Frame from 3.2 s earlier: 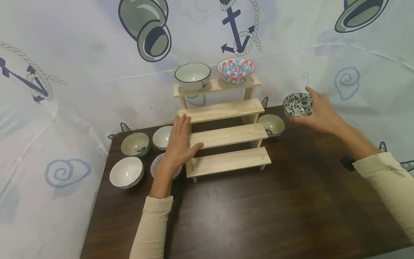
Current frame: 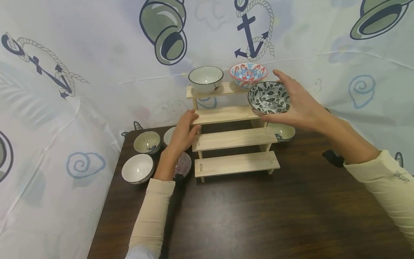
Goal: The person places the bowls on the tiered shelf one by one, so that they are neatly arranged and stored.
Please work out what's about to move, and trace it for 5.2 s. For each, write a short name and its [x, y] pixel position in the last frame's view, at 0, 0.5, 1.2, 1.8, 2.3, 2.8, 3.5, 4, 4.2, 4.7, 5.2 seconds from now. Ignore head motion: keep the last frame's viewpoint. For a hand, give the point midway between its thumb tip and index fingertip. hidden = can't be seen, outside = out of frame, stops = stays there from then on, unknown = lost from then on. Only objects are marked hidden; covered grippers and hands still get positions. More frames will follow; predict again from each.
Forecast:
black and white leaf-patterned bowl: [268, 99] [259, 100] [238, 109] [226, 107] [219, 108] [214, 111] [210, 110] [208, 110] [208, 110] [212, 111] [211, 112]
right hand: [261, 94] [252, 95] [228, 104] [219, 103] [210, 105] [205, 110] [201, 110] [200, 111] [200, 111] [208, 109] [217, 110]

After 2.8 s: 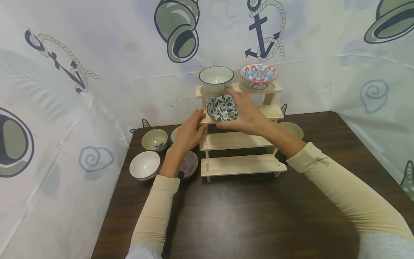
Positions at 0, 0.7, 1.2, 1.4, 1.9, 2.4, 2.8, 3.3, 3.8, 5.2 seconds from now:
right hand: [215, 108] [211, 108] [210, 109] [210, 109] [217, 107] [228, 108] [235, 107] [247, 111] [257, 113] [286, 114]

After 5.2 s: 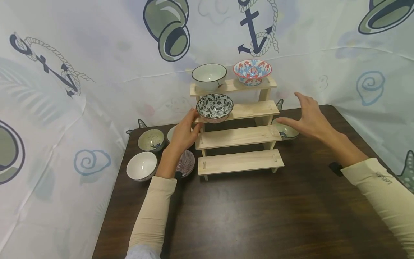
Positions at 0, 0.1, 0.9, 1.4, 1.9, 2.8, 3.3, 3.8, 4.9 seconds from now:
olive green bowl with dark rim: [286, 130] [286, 130] [286, 130] [286, 130] [286, 130] [282, 125] [284, 124] [292, 123] [312, 121]
right hand: [280, 106] [282, 106] [288, 110] [286, 116] [283, 120] [280, 126] [278, 126] [286, 124] [307, 118]

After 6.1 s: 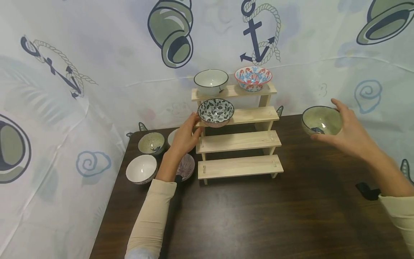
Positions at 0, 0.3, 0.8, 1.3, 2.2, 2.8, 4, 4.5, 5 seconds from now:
olive green bowl with dark rim: [322, 122] [322, 121] [314, 120] [302, 115] [282, 111] [268, 107] [257, 107] stops
right hand: [316, 116] [315, 115] [307, 114] [295, 110] [276, 106] [263, 102] [250, 104] [265, 113] [270, 123]

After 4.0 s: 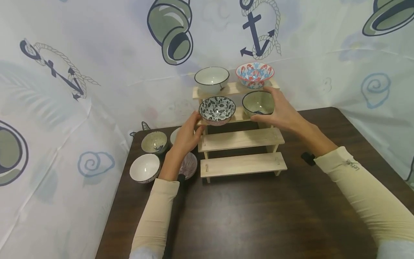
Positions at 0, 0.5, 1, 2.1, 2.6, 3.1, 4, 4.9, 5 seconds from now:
purple striped bowl: [187, 165] [187, 165] [187, 165] [187, 165] [187, 165] [185, 165] [179, 161] [164, 151] [164, 152]
left hand: [198, 121] [199, 121] [199, 121] [195, 122] [179, 159] [182, 167] [178, 163] [162, 153] [162, 152]
right hand: [252, 102] [268, 110] [273, 121] [271, 133] stops

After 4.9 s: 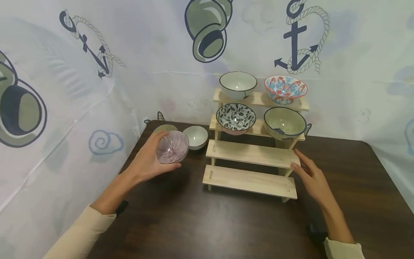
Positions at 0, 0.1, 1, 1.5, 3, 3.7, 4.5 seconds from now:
purple striped bowl: [172, 147] [172, 148] [184, 146] [199, 150] [238, 159] [251, 162] [265, 162]
left hand: [170, 148] [170, 148] [181, 147] [196, 152] [233, 160] [246, 163] [260, 164]

